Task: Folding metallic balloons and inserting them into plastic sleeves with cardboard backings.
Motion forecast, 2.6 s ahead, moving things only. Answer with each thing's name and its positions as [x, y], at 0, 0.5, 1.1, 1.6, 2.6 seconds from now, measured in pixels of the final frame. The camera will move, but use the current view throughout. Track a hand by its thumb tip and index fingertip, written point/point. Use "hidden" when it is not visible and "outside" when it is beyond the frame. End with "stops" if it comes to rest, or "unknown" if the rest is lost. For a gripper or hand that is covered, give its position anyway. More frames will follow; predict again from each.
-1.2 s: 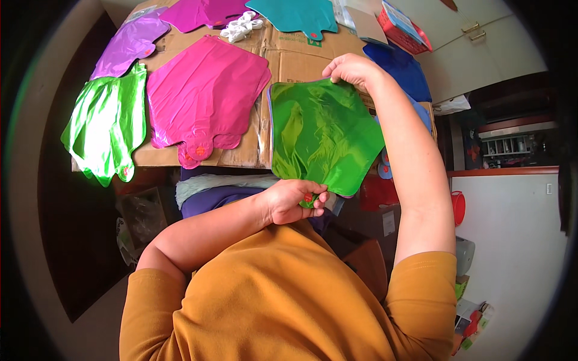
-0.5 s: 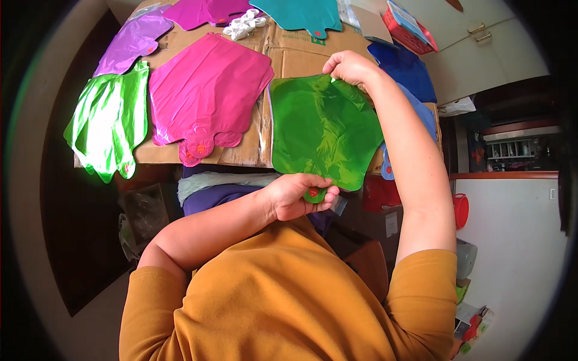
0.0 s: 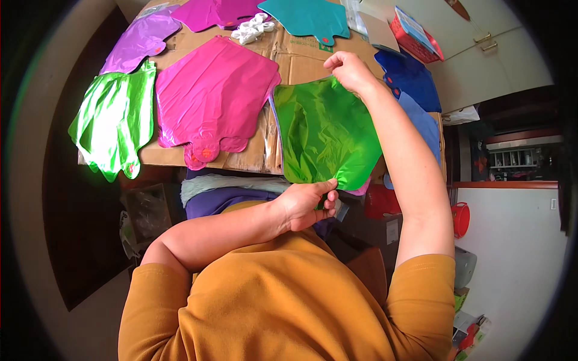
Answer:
stack of foil balloons with green top: [328, 135] [341, 142] [333, 133] [336, 129] [347, 134]
left hand: [336, 180]/[332, 186] [347, 182]/[345, 191] [338, 180]/[333, 187] [331, 179]/[327, 188] [331, 177]/[326, 187]
right hand: [335, 70]/[326, 66] [320, 101]/[296, 88] [312, 159]/[304, 157] [292, 145]/[297, 142] [333, 138]/[335, 132]

